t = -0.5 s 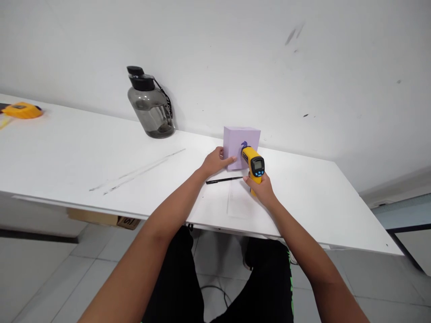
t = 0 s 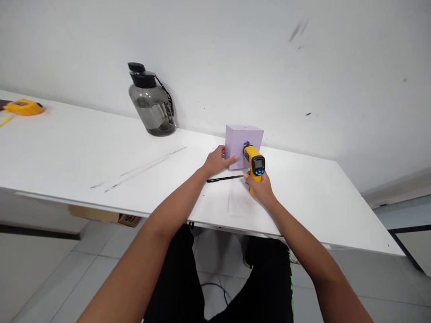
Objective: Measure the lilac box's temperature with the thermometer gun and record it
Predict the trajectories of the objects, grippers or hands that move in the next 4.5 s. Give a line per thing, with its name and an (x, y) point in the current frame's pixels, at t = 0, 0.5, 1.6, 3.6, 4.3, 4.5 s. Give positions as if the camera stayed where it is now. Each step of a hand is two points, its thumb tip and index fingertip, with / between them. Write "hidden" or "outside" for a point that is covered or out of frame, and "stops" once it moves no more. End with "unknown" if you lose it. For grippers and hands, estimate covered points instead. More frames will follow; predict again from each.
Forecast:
lilac box: (242, 145) (243, 146) (244, 146) (247, 153) stops
yellow thermometer gun: (255, 164) (255, 164) (256, 164) (277, 160) stops
left hand: (238, 158)/(228, 150) (240, 161)/(230, 151) (239, 161)/(230, 150) (223, 143)/(230, 151) (225, 158)/(211, 146) (226, 158)/(212, 147)
right hand: (244, 174)/(249, 173) (244, 174)/(250, 172) (245, 173)/(250, 172) (262, 165)/(268, 167) (265, 164)/(272, 162) (263, 165)/(272, 161)

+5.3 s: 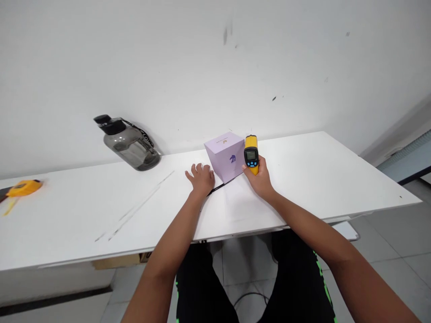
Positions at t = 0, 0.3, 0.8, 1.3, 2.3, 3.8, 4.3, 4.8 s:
lilac box: (226, 157) (226, 157) (226, 157) (227, 157) (219, 154) hidden (216, 154) (220, 154)
yellow thermometer gun: (252, 154) (250, 155) (254, 154) (254, 154) (245, 157) (244, 155) (241, 158) (243, 154)
black pen: (218, 188) (221, 186) (226, 201) stops
left hand: (210, 172)/(210, 169) (217, 178)/(212, 174) (227, 191)/(215, 172) (230, 177)/(208, 149) (223, 169)/(202, 150) unknown
right hand: (242, 166)/(251, 157) (242, 167)/(251, 157) (244, 164)/(252, 159) (244, 164)/(252, 159) (250, 168)/(252, 157) (249, 167)/(248, 159) stops

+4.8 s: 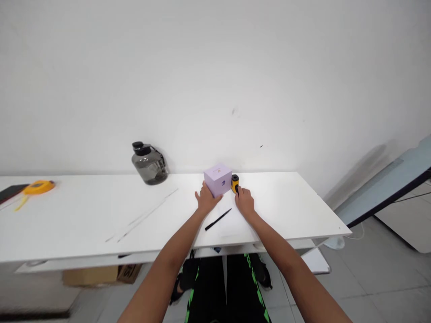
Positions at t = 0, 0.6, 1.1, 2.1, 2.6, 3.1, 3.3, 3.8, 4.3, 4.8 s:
yellow thermometer gun: (236, 184) (236, 187) (243, 186) (245, 193) stops
black pen: (218, 219) (218, 223) (219, 224) (212, 223) (232, 221) (238, 223) (240, 223) (235, 224) stops
left hand: (221, 196)/(204, 181) (213, 228)/(215, 227) (211, 229)/(213, 227) (209, 225)/(209, 224) (221, 233)/(218, 219) (221, 234)/(219, 217) (222, 235)/(220, 218) (224, 238)/(219, 219) unknown
right hand: (238, 196)/(236, 189) (239, 196)/(238, 190) (246, 195)/(246, 192) (223, 220)/(220, 213) (223, 214)/(223, 213) unknown

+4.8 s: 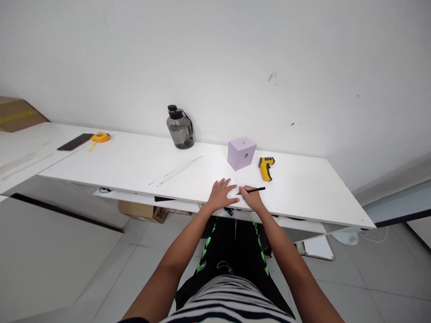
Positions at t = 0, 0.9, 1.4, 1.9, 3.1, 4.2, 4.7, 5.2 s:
right hand: (240, 187)/(239, 194) (241, 186)/(240, 194) (241, 185)/(241, 193) (242, 185)/(241, 192) (246, 181)/(244, 181) (249, 182)/(252, 174) (248, 183)/(251, 176) (247, 184)/(250, 179)

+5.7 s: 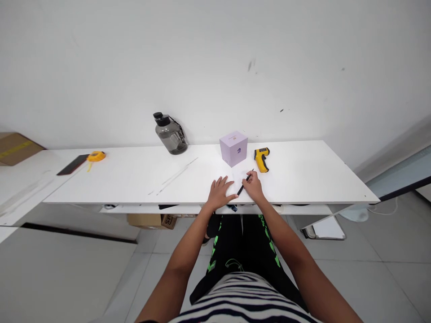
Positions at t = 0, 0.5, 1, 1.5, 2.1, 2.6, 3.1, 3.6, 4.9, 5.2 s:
lilac box: (234, 148) (234, 148) (234, 148) (234, 148) (228, 142) (227, 141) (230, 142) stops
yellow thermometer gun: (261, 158) (261, 158) (261, 158) (260, 154) (256, 144) (242, 150) (243, 149) (247, 149) (250, 149) (262, 145)
right hand: (244, 179)/(247, 175) (244, 177)/(246, 174) (240, 178)/(238, 175) (252, 162)/(260, 152) (253, 153)/(259, 145) (246, 160)/(250, 147) (246, 158)/(248, 146) (241, 158)/(246, 149) (246, 155)/(250, 148) (252, 152)/(261, 140)

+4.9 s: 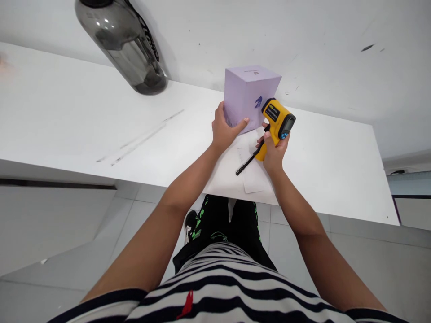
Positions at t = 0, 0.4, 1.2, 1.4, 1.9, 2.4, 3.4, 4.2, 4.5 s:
lilac box: (249, 98) (251, 96) (250, 97) (250, 96) (249, 96) (247, 96) (245, 89) (249, 115) (252, 104)
yellow thermometer gun: (276, 123) (299, 122) (300, 120) (300, 118) (300, 119) (298, 114) (293, 114) hidden hidden
right hand: (266, 133)/(274, 120) (276, 129)/(300, 111) (279, 127)/(298, 118) (276, 130)/(289, 125) (279, 128)/(295, 122) (277, 123)/(294, 112) (270, 128)/(282, 119) unknown

